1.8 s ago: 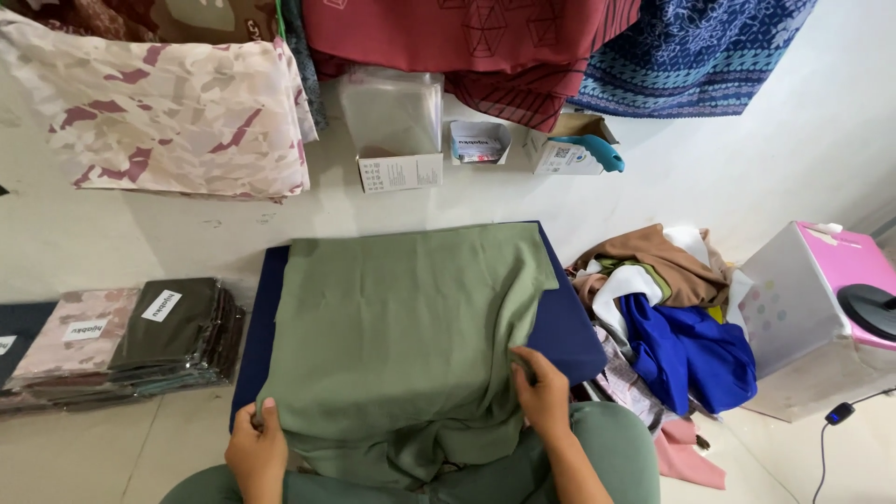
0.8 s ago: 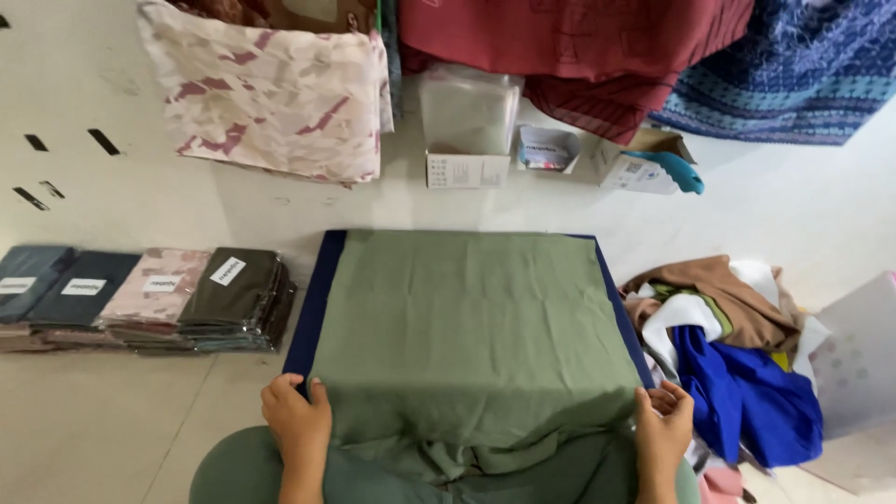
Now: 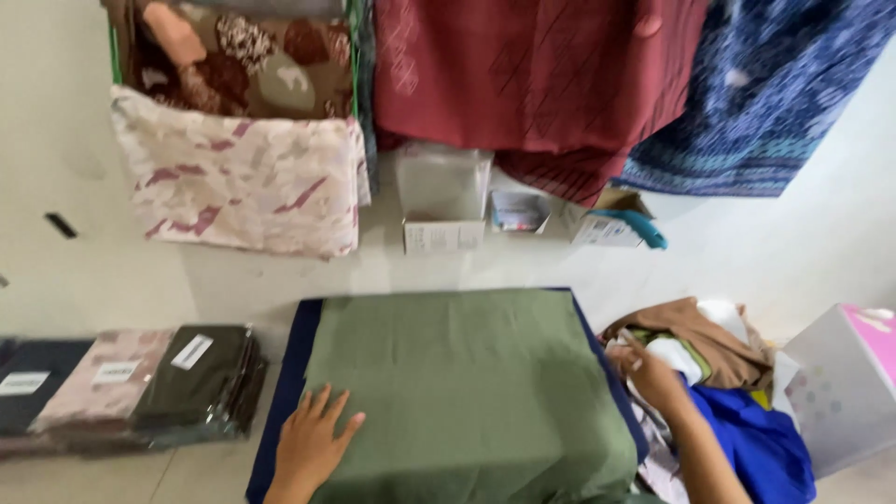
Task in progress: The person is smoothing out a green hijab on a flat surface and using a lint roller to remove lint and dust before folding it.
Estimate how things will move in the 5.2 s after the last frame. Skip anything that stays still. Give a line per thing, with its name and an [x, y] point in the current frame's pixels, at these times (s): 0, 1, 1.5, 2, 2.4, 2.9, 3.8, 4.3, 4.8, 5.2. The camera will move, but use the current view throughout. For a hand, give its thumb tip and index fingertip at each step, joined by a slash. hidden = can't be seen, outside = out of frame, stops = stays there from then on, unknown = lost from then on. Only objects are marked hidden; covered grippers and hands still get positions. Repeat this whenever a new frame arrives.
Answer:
blue lint roller: [627, 218] [455, 430] [344, 311] [493, 466] [410, 307] [465, 368] [564, 477] [501, 301] [606, 464] [553, 305]
left hand: [361, 420]/[342, 396] [311, 391]/[307, 378] [339, 398]/[313, 379] [349, 405]/[324, 376] [374, 395]/[356, 370] stops
right hand: [622, 360]/[621, 335] [502, 464]/[492, 427] [361, 338]/[358, 313] [507, 458]/[507, 436] [421, 341]/[423, 315] unknown

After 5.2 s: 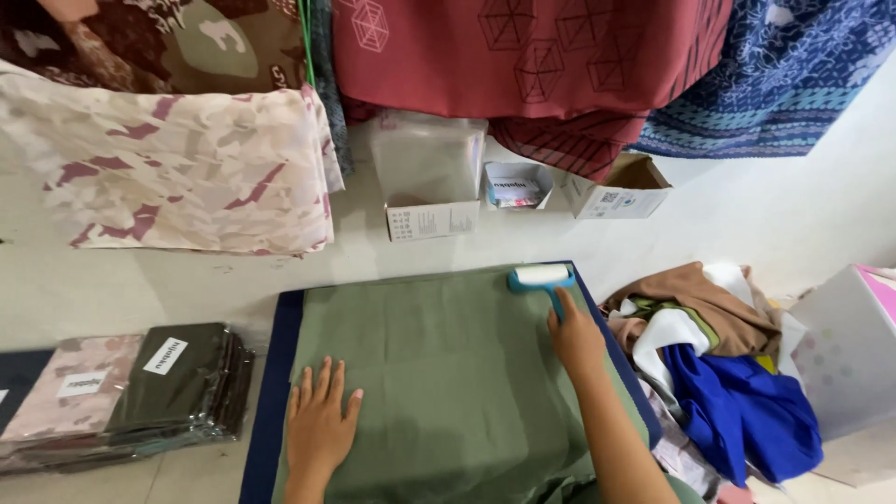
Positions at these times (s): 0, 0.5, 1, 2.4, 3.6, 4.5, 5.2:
green hijab: [448, 392] [448, 392] [448, 392] [448, 392] [448, 392] [456, 410] [461, 418]
blue lint roller: [545, 281] [609, 433] [562, 294] [646, 413] [657, 191] stops
left hand: [358, 395]/[337, 365] [356, 396]/[335, 364] [356, 398]/[335, 367] [348, 392]/[326, 362] [261, 467]/[263, 496] outside [238, 433]/[248, 427]
right hand: [555, 317]/[561, 291] [625, 477]/[633, 446] [575, 330]/[582, 304] [706, 434]/[674, 398] [684, 417]/[676, 436] [619, 456]/[634, 469] [682, 386]/[673, 390]

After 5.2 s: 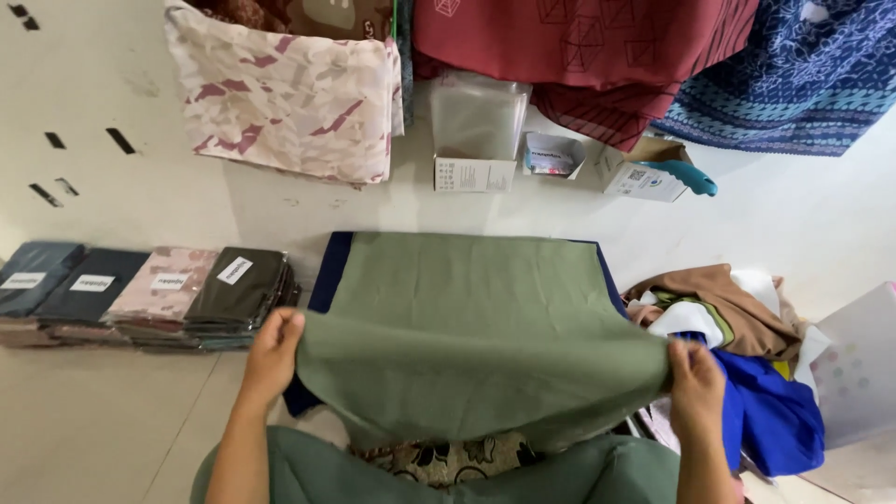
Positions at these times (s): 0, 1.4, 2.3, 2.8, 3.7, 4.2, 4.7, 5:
green hijab: [476, 343] [475, 292] stops
blue lint roller: [678, 169] [678, 169] [625, 214] [380, 267] [452, 282] [474, 316] [490, 275] [479, 253]
left hand: [299, 321]/[305, 321] [338, 234]/[325, 231] [343, 303]/[330, 286] [334, 310]/[326, 288] [398, 311]/[383, 285] [395, 315]/[380, 288] stops
right hand: [676, 343]/[668, 349] [646, 240]/[641, 247] [649, 274]/[659, 267] [401, 294]/[399, 270] [463, 326]/[467, 295] [488, 366]/[493, 331] [498, 317]/[508, 287] [486, 290]/[497, 265]

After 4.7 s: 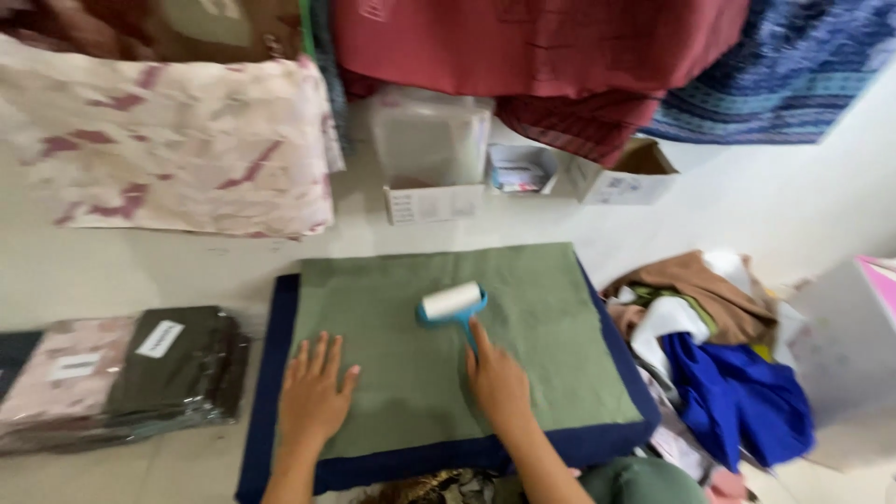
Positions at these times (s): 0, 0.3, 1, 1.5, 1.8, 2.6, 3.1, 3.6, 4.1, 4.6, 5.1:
blue lint roller: [456, 309] [441, 283] [503, 293] [549, 369] [585, 384] [604, 376] [391, 382] [520, 367] [619, 349] [657, 159] [652, 180]
left hand: [354, 369]/[334, 339] [350, 370]/[328, 341] [349, 371]/[328, 341] [350, 372]/[329, 341] [347, 371]/[327, 339] [351, 367]/[330, 336] [320, 380]/[313, 352] [325, 389]/[310, 355] [325, 386]/[310, 354] [323, 379]/[309, 351] [271, 453]/[276, 433]
right hand: [471, 357]/[478, 322] [455, 326]/[463, 295] [514, 337]/[523, 305] [568, 431]/[575, 395] [601, 443]/[608, 407] [620, 438]/[632, 401] [442, 406]/[425, 376] [572, 379]/[548, 354] [683, 364]/[663, 344] [679, 180]/[675, 159] [588, 412]/[578, 383]

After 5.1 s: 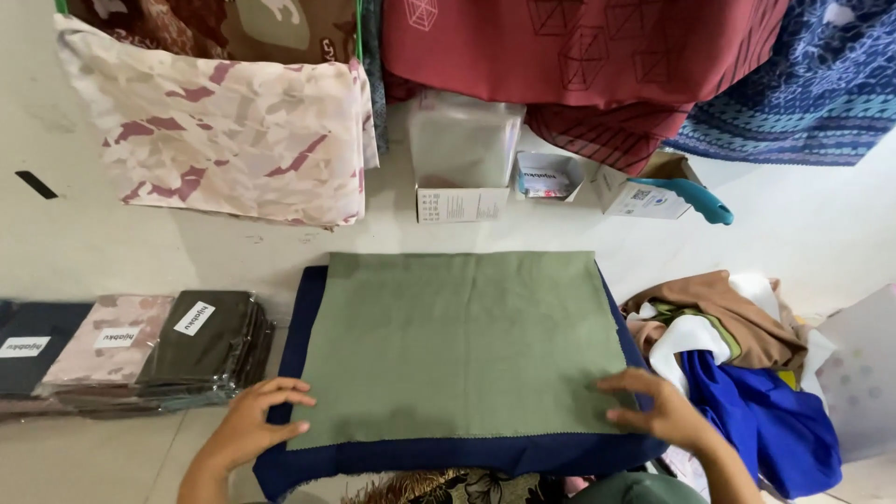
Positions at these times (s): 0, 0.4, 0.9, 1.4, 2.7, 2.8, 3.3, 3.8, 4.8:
green hijab: [465, 344] [464, 349] [465, 329] [463, 328] [455, 306] [457, 328] outside outside [453, 356]
left hand: [308, 430]/[312, 412] [301, 434]/[302, 429] [307, 369]/[306, 368] [310, 376]/[303, 371] [330, 282]/[319, 283] [316, 293]/[303, 290] [287, 488]/[274, 475] outside [325, 279]/[313, 278]
right hand: [614, 415]/[604, 386] [611, 440]/[597, 410] [607, 381]/[604, 385] [610, 386]/[609, 381] [594, 291]/[590, 283] [613, 299]/[612, 288] [687, 467]/[676, 434] [681, 485]/[681, 466] [575, 282]/[581, 277]

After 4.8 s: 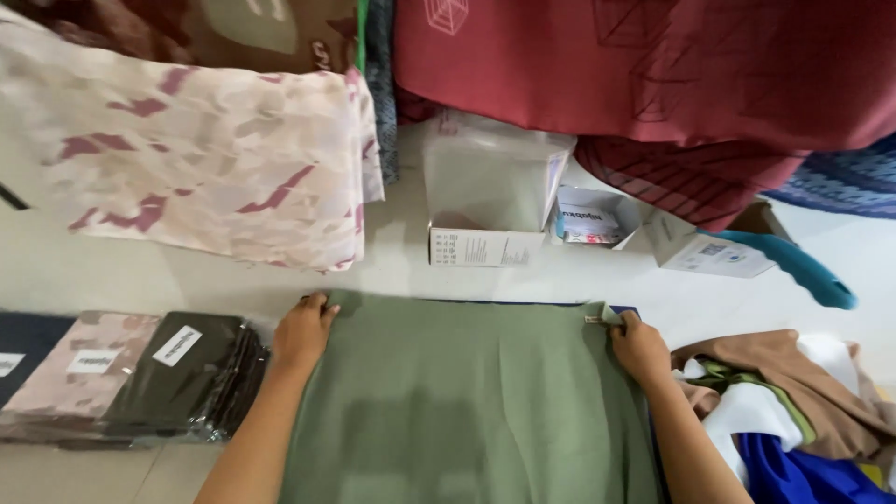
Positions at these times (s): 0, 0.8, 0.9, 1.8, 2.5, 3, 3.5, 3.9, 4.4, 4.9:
green hijab: [469, 403] [466, 425] [466, 425] [474, 476] [485, 457] stops
blue lint roller: [778, 253] [778, 253] [778, 253] [778, 253] [778, 253] [799, 216] [422, 482] [310, 356] [452, 496] [359, 310]
left hand: [334, 309]/[322, 306] [258, 475]/outside [259, 497]/outside outside [301, 429]/[293, 414] [318, 439]/[318, 422] [298, 427]/[299, 406] [296, 428]/[272, 400] [343, 423]/[326, 394] [348, 432]/[329, 398]
right hand: [615, 331]/[622, 325] [684, 498]/outside outside outside [798, 334]/[806, 334] [817, 255]/[835, 231] outside/[456, 493] [341, 389]/[333, 357] outside [377, 348]/[377, 316]

